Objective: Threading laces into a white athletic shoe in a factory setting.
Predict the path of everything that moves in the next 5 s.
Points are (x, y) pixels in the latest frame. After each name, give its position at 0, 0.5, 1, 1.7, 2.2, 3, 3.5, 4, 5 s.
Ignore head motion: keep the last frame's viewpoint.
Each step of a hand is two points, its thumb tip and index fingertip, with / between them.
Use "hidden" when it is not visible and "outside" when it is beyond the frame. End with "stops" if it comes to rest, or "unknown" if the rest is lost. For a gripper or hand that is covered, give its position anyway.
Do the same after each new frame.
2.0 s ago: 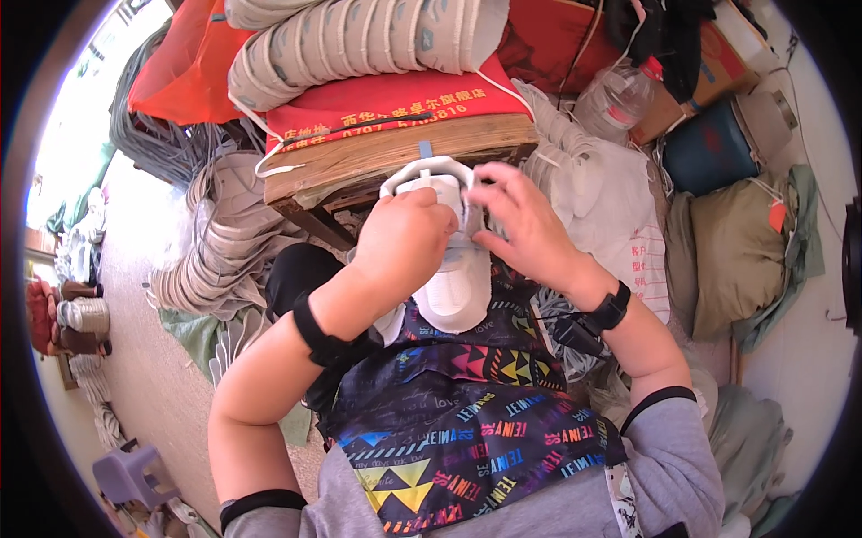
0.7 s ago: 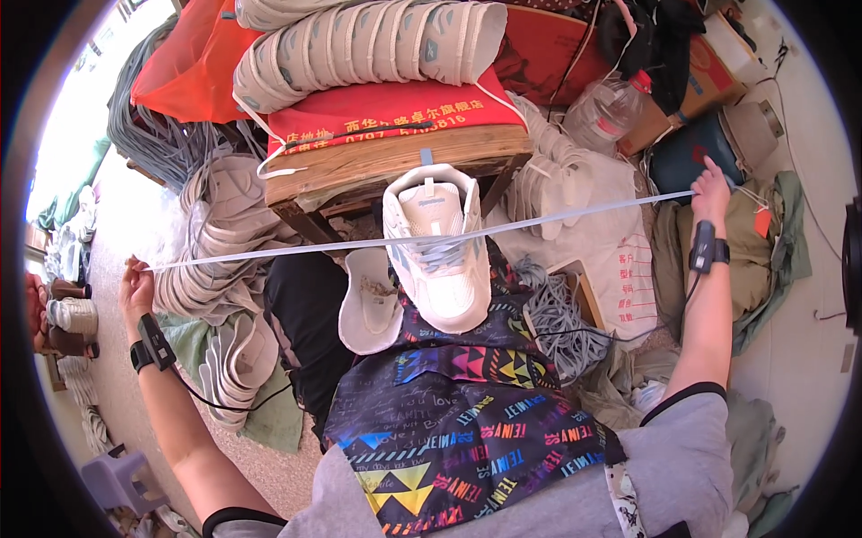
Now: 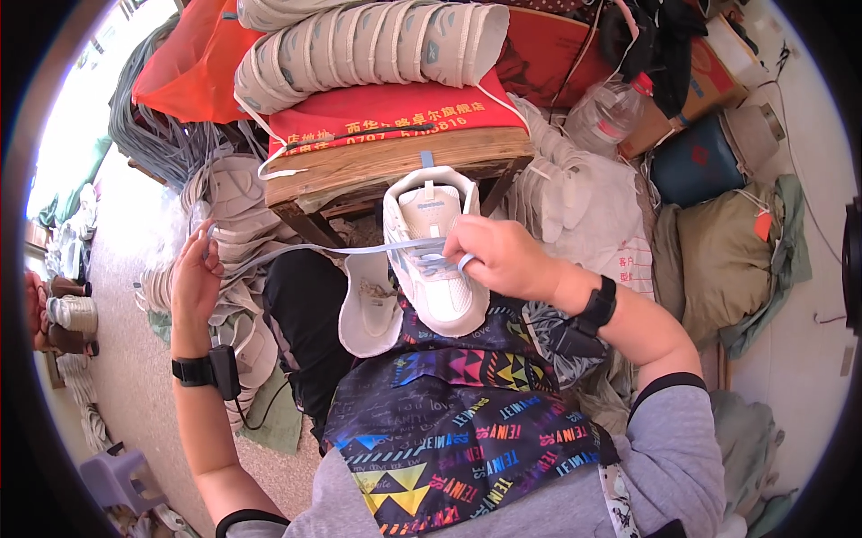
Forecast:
left hand: (199, 231)/(211, 219) (177, 247)/(174, 236) (381, 243)/(384, 246) (392, 245)/(400, 257) (402, 248)/(395, 252) (414, 233)/(409, 233) (327, 199)/(347, 192) (336, 246)/(344, 231) (419, 238)/(414, 225)
right hand: (467, 261)/(457, 252) (511, 241)/(503, 232) (490, 209)/(483, 201) (476, 247)/(479, 250) (474, 238)/(477, 234) (452, 233)/(455, 224) (452, 222)/(448, 212) (439, 230)/(438, 210) (387, 158)/(386, 141)

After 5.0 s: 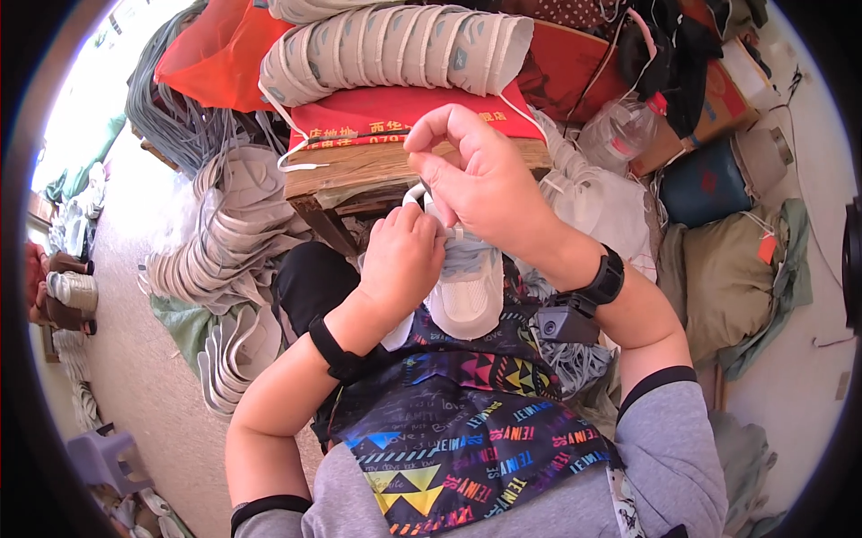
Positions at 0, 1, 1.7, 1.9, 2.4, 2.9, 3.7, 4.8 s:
left hand: (437, 241)/(433, 227) (442, 239)/(440, 234) (443, 240)/(443, 233) (447, 241)/(447, 235) (414, 271)/(411, 253) (419, 248)/(411, 243) (415, 224)/(404, 231) (274, 185)/(267, 183)
right hand: (419, 158)/(418, 142) (481, 249)/(485, 247) (482, 249)/(486, 242) (481, 247)/(487, 237) (616, 193)/(620, 189) (668, 198)/(674, 203) (702, 197)/(707, 198) (508, 249)/(507, 254)

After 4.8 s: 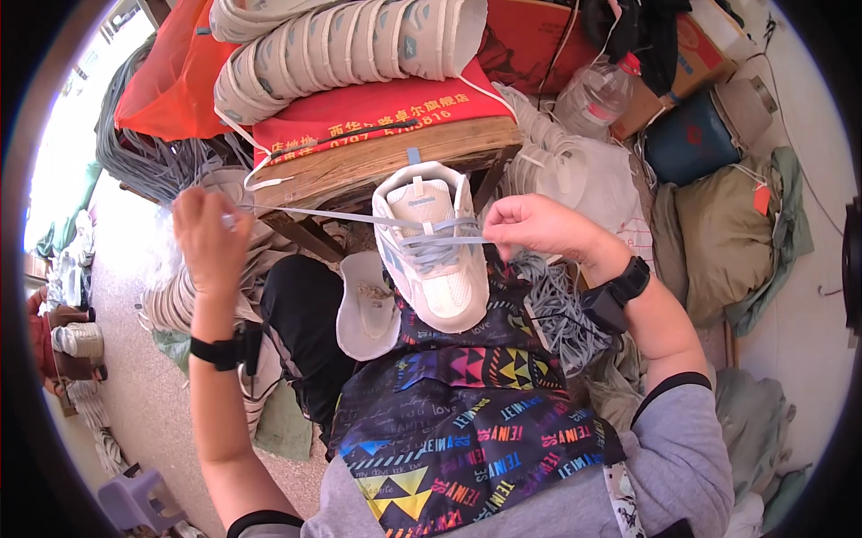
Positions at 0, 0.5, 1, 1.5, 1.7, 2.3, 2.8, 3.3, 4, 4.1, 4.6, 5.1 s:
left hand: (242, 209)/(234, 208) (274, 207)/(270, 201) (413, 242)/(406, 233) (407, 238)/(406, 227) (407, 251)/(420, 239) (385, 250)/(383, 234) (401, 237)/(391, 234) (320, 209)/(323, 226) (162, 292)/(165, 276) (161, 288)/(164, 272) (337, 226)/(344, 219) (399, 246)/(399, 258)
right hand: (484, 235)/(485, 240) (453, 224)/(449, 209) (462, 219)/(467, 207) (456, 234)/(461, 231) (477, 219)/(472, 209) (500, 218)/(495, 200) (453, 229)/(457, 223) (466, 229)/(469, 222) (605, 170)/(598, 168) (639, 179)/(635, 173) (519, 196)/(510, 191) (467, 227)/(471, 236)

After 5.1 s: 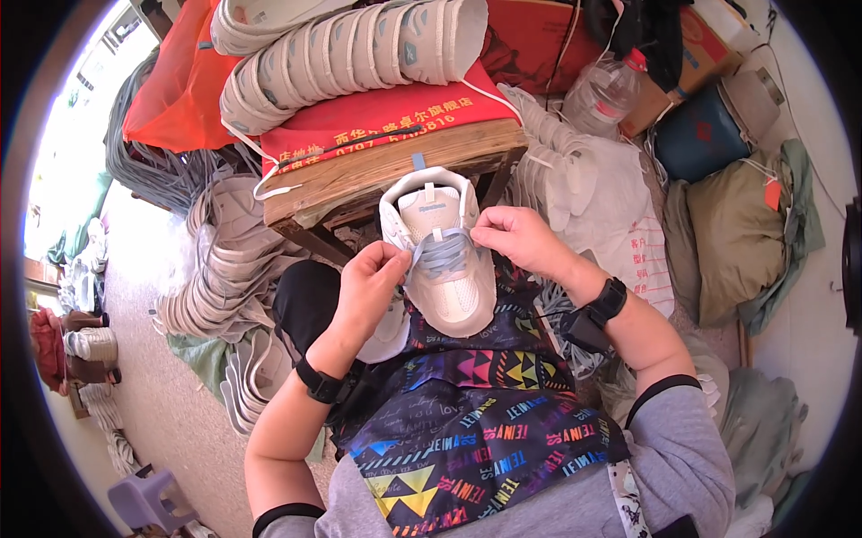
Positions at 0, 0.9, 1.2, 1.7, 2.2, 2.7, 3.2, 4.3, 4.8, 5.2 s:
light blue shoelace: (440, 249) (435, 250) (437, 249) (417, 255) (434, 243) (437, 243) (435, 240) (435, 248) (437, 249) (426, 248)
left hand: (406, 251)/(407, 263) (399, 253)/(400, 234) (411, 233)/(406, 226) (327, 112)/(359, 109) (393, 264)/(387, 263) (292, 231)/(299, 212) (249, 225)/(250, 206) (391, 241)/(396, 254) (405, 239)/(401, 229) (427, 149)/(438, 156)
right hand: (474, 231)/(479, 240) (476, 225)/(463, 207) (454, 224)/(457, 217) (385, 149)/(378, 154) (515, 108)/(507, 110) (630, 102)/(622, 99) (530, 166)/(527, 167) (478, 220)/(475, 213) (471, 228)/(464, 215) (420, 124)/(416, 131)

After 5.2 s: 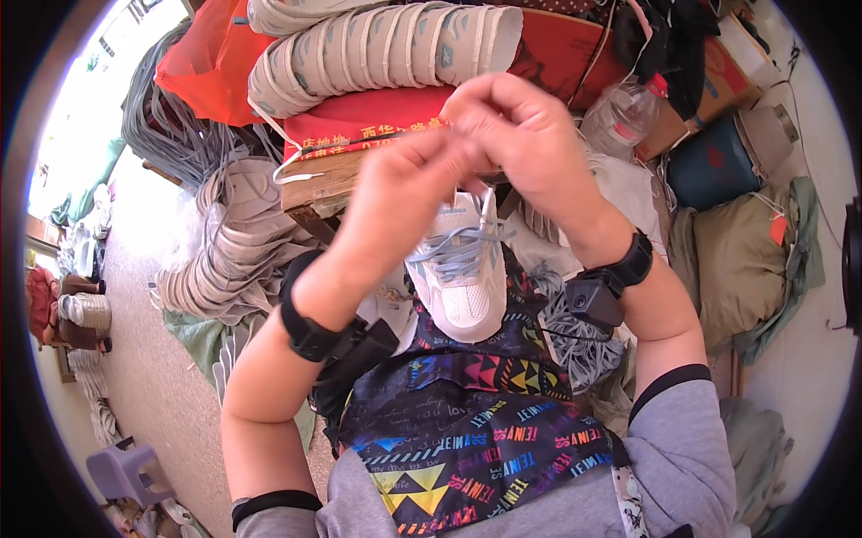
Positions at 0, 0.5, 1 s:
left hand: (466, 152)/(474, 160) (339, 157)/(358, 143) (384, 224)/(389, 227)
right hand: (463, 127)/(456, 133) (500, 139)/(486, 142) (501, 216)/(501, 216)

